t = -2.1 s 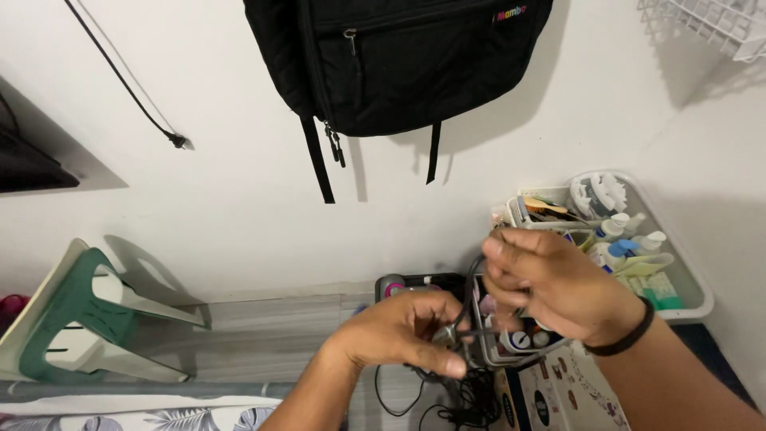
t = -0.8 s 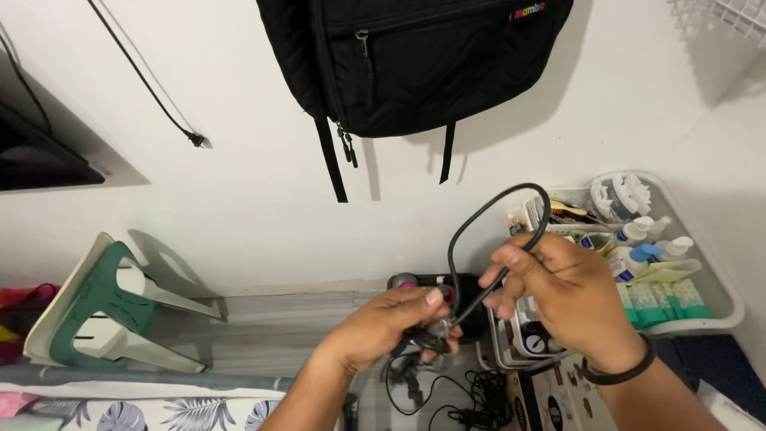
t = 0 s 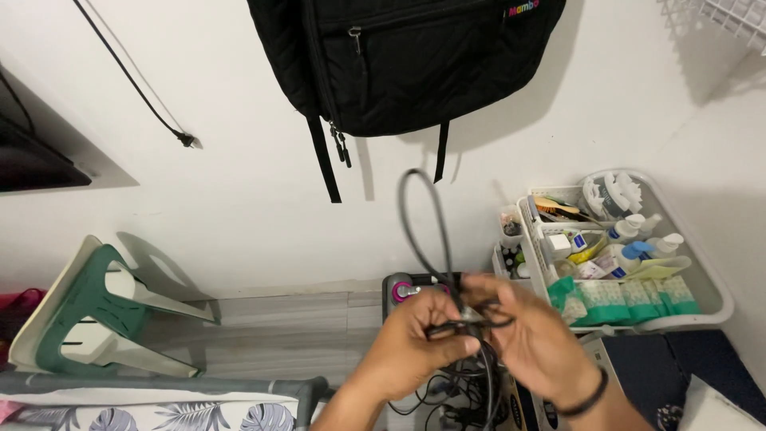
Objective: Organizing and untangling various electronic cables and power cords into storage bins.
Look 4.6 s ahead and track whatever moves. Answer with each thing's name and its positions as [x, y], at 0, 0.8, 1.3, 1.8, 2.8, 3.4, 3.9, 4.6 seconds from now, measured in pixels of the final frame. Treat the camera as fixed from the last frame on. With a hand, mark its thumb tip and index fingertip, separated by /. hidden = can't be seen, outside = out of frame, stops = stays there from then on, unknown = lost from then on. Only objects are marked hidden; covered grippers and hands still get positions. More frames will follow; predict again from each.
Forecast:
black VGA cable with blue connectors: [461, 314] [443, 318] [441, 307] [437, 324] [400, 268] [398, 276] [397, 240] [420, 276]
left hand: [476, 350]/[461, 326] [445, 337]/[447, 329] [450, 322]/[449, 318] [443, 332]/[437, 332] [377, 229]/[397, 222] [390, 207]/[367, 239] [365, 174]/[374, 203] [454, 275]/[447, 284]
right hand: [501, 285]/[470, 277] [468, 334]/[465, 325] [472, 332]/[467, 310] [470, 337]/[483, 327] [427, 362]/[423, 316] [444, 348]/[442, 313] [421, 319]/[429, 311] [482, 255]/[469, 253]

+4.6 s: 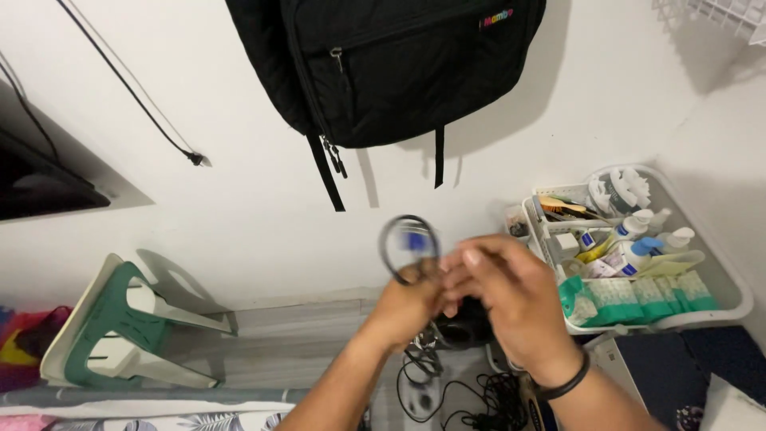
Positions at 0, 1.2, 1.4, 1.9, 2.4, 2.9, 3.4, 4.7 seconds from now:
black VGA cable with blue connectors: [416, 281] [353, 281] [371, 279] [350, 276] [377, 293] [386, 298] [394, 336] [439, 376]
left hand: [451, 280]/[445, 289] [277, 228]/[312, 246] [292, 234]/[326, 250] [270, 209]/[296, 232] [308, 210]/[332, 240] [339, 227]/[367, 276] [319, 233]/[358, 293] [461, 407]/[440, 362]
right hand: [473, 258]/[463, 257] [466, 306]/[466, 285] [403, 322]/[402, 300] [409, 346]/[437, 359] [477, 380]/[507, 385] [517, 412]/[529, 392] [467, 355]/[439, 346] [461, 376]/[452, 374]

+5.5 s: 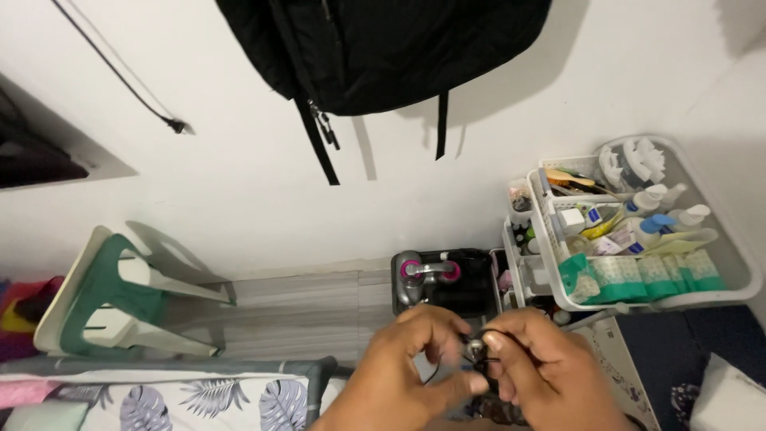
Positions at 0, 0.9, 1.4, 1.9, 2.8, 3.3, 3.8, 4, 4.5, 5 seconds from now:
black VGA cable with blue connectors: [474, 353] [470, 361] [509, 322] [471, 324] [434, 204] [412, 246] [386, 327] [465, 345] [512, 371] [384, 267]
left hand: [474, 377]/[451, 351] [473, 412]/[471, 362] [414, 322]/[415, 306] [294, 324]/[287, 323] [358, 147]/[356, 170] [317, 276]/[327, 310] [407, 285]/[422, 310] [462, 353]/[443, 386] [490, 401]/[460, 397] [311, 223]/[327, 272]
right hand: [488, 345]/[485, 339] [510, 313]/[503, 307] [618, 276]/[598, 279] [636, 304]/[632, 305] [482, 284]/[474, 282] [517, 257]/[523, 251] [482, 376]/[479, 365] [492, 339]/[482, 322] [532, 359]/[519, 339] [476, 354]/[474, 341]

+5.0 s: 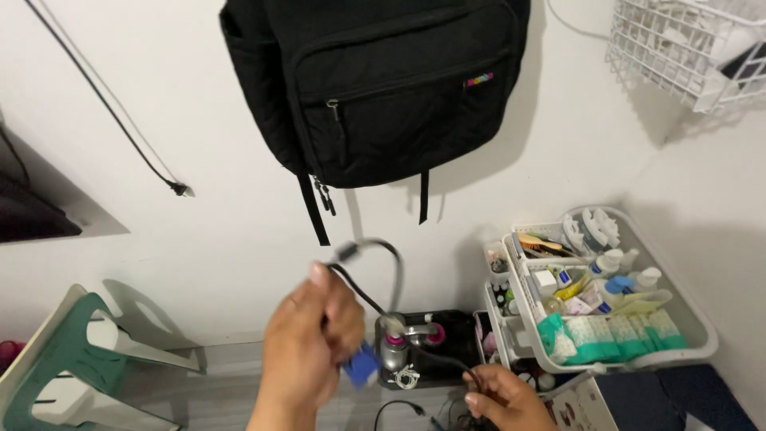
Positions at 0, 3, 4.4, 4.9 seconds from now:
black VGA cable with blue connectors: [381, 314] [390, 371] [418, 388] [407, 359]
left hand: [325, 270]/[337, 315] [338, 313]/[350, 345] [437, 415]/outside [423, 361]/[392, 399]
right hand: [468, 404]/[465, 391] outside [501, 340]/[493, 333] [460, 365]/[449, 338]

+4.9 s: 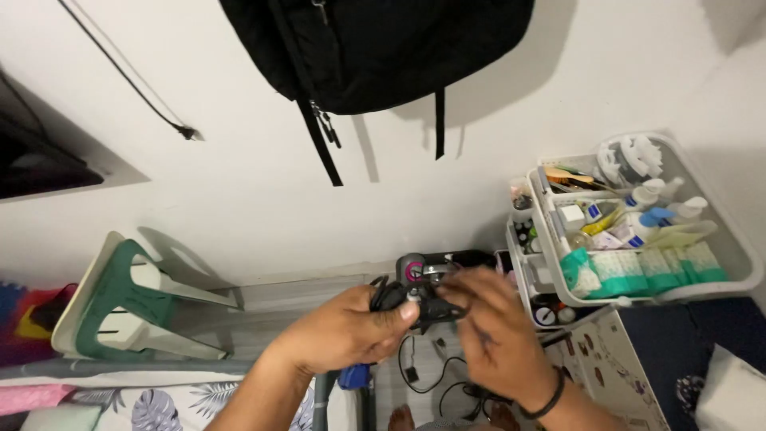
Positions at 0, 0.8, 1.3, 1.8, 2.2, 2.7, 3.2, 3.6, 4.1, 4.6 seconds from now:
black VGA cable with blue connectors: [401, 305] [416, 303] [431, 306] [344, 286] [370, 288] [313, 289] [257, 243] [364, 299] [380, 306] [400, 281]
left hand: [414, 307]/[384, 344] [423, 277]/[391, 314] [451, 306]/[407, 339] [358, 257]/[328, 300] [365, 271]/[328, 314] [291, 316]/[291, 343] [183, 225]/[187, 295] [330, 263]/[323, 316] [315, 297]/[326, 333] [358, 257]/[375, 288]
right hand: [458, 311]/[446, 284] [445, 326]/[436, 313] [448, 322]/[435, 308] [463, 341]/[459, 324] [411, 306]/[397, 301] [439, 285]/[432, 299] [487, 357]/[499, 355] [409, 332]/[406, 301] [445, 345]/[391, 304] [445, 273]/[433, 261]

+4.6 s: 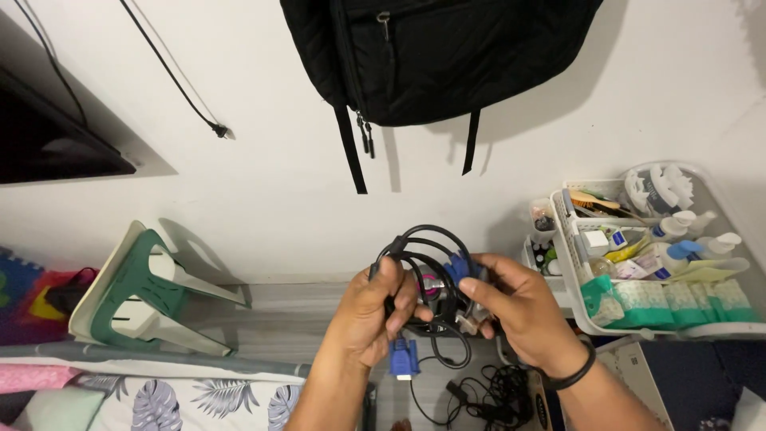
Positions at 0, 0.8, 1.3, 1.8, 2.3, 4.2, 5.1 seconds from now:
black VGA cable with blue connectors: [425, 287] [384, 275] [433, 328] [362, 279] [417, 323] [391, 321] [405, 270]
left hand: [387, 260]/[400, 292] [330, 238]/[347, 267] [401, 260]/[408, 326] [319, 250]/[332, 270] [384, 275]/[398, 306] [358, 256]/[366, 281] [335, 227]/[358, 252]
right hand: [470, 284]/[457, 270] [535, 380]/[539, 361] [454, 314]/[465, 255] [466, 391]/[473, 392] [438, 308]/[419, 297] [519, 316]/[483, 344] [452, 348]/[453, 314]

